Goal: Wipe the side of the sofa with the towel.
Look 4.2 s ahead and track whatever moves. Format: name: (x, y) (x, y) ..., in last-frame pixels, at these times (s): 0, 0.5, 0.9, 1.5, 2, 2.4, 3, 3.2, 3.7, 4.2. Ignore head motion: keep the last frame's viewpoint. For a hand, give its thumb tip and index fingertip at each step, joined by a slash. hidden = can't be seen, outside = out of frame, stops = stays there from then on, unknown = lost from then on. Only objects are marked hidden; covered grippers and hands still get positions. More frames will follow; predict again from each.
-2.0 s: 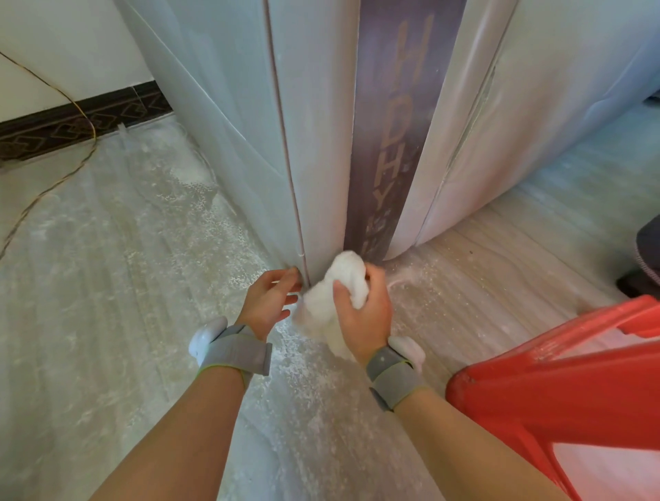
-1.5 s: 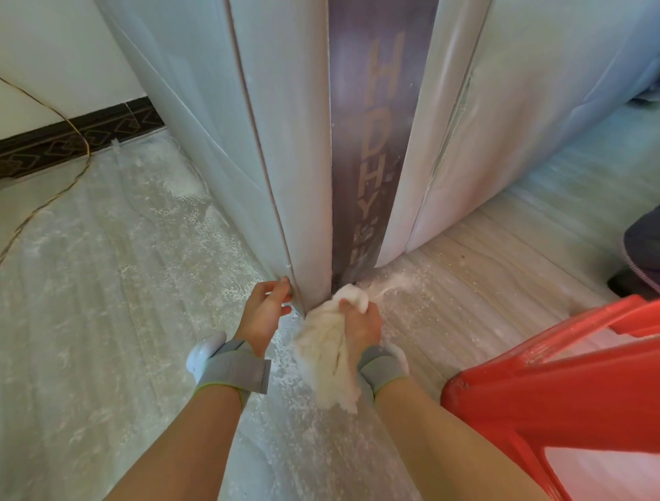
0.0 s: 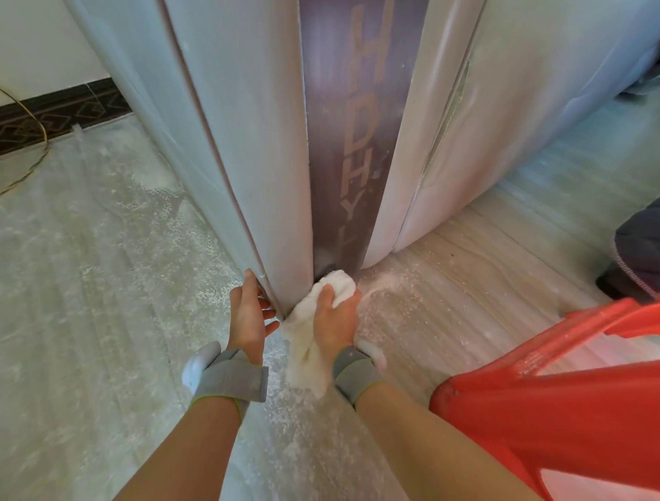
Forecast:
white towel: (310, 325) (351, 274) (344, 323) (379, 282) (394, 216) (397, 220) (360, 276) (358, 272) (357, 297) (404, 164)
left hand: (250, 268)/(264, 280) (246, 269)/(262, 282) (246, 271)/(262, 282) (253, 274)/(263, 284) (289, 272)/(252, 253) (288, 278)/(240, 252) (287, 279)/(239, 253) (291, 278)/(242, 253) (293, 278)/(245, 246) (286, 285)/(238, 253)
right hand: (329, 283)/(347, 281) (374, 244)/(382, 247) (354, 276)/(361, 277) (405, 231)/(418, 235) (425, 175)/(439, 171) (425, 193)/(433, 185) (393, 241)/(404, 240) (393, 232)/(404, 237) (392, 254)/(405, 260) (427, 133)/(440, 104)

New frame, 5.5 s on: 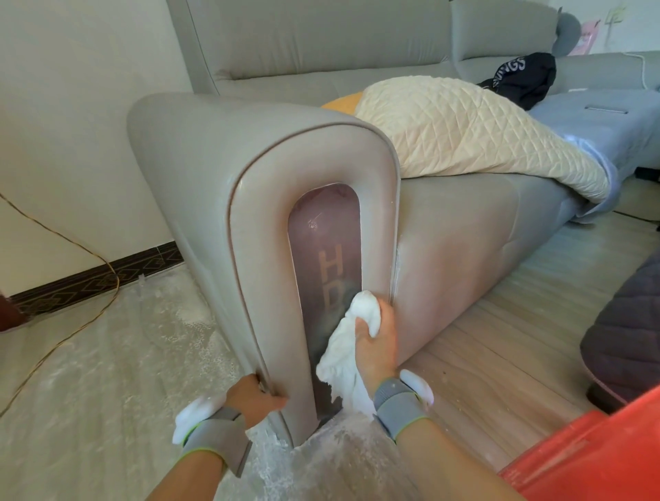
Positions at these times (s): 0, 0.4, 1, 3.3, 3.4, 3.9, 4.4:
white towel: (344, 351) (368, 369) (391, 253) (352, 410) (346, 406) (344, 394) (304, 468)
left hand: (295, 400)/(275, 393) (290, 397)/(271, 389) (287, 395)/(270, 392) (302, 439)/(301, 461) (301, 438)/(295, 458) (299, 441)/(294, 455) (288, 463)/(293, 467)
right hand: (358, 317)/(367, 296) (362, 326)/(361, 302) (403, 205)/(407, 183) (364, 379)/(374, 389) (358, 368)/(365, 375) (340, 383)/(341, 367) (311, 411)/(313, 422)

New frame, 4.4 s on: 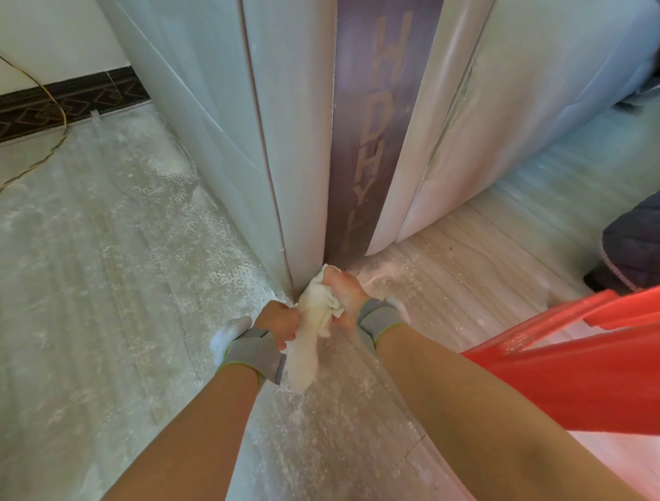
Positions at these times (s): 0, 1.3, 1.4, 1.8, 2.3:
white towel: (310, 322) (456, 308) (514, 290) hidden hidden
left hand: (291, 317)/(297, 320) (452, 228)/(442, 252) unknown
right hand: (319, 271)/(321, 282) (493, 216)/(496, 267) (560, 169)/(541, 233) unknown

